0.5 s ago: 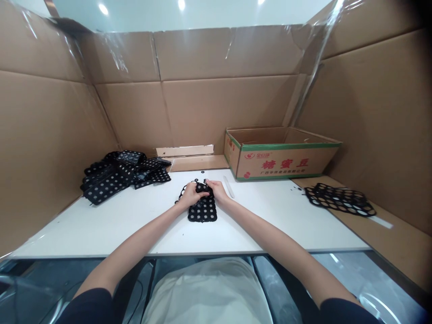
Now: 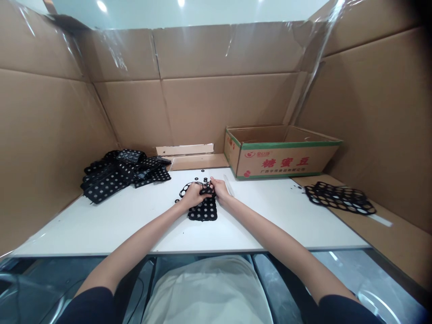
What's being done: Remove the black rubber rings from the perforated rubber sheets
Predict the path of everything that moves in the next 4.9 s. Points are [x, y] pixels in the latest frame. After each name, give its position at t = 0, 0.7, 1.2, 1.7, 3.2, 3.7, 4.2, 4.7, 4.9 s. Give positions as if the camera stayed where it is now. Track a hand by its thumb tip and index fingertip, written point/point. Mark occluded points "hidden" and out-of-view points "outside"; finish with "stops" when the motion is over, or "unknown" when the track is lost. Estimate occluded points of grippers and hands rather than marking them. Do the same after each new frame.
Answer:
left hand: [212, 195]/[207, 196] [205, 188]/[203, 186] [208, 195]/[208, 191] [207, 194]/[208, 192] [207, 190]/[208, 185] [208, 192]/[209, 189] [208, 192]/[210, 192] [207, 191]/[208, 194] [208, 192]/[207, 195]
right hand: [208, 176]/[210, 186] [209, 179]/[208, 181] [196, 189]/[194, 186] [201, 182]/[200, 186] [207, 177]/[204, 175] [199, 185]/[197, 186] [200, 182]/[202, 189] stops

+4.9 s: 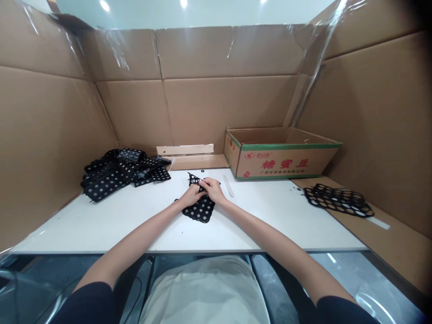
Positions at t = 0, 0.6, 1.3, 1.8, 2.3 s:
right hand: [200, 180]/[204, 189] [210, 172]/[209, 180] [203, 180]/[200, 179] [198, 185]/[196, 185] [198, 187]/[197, 186]

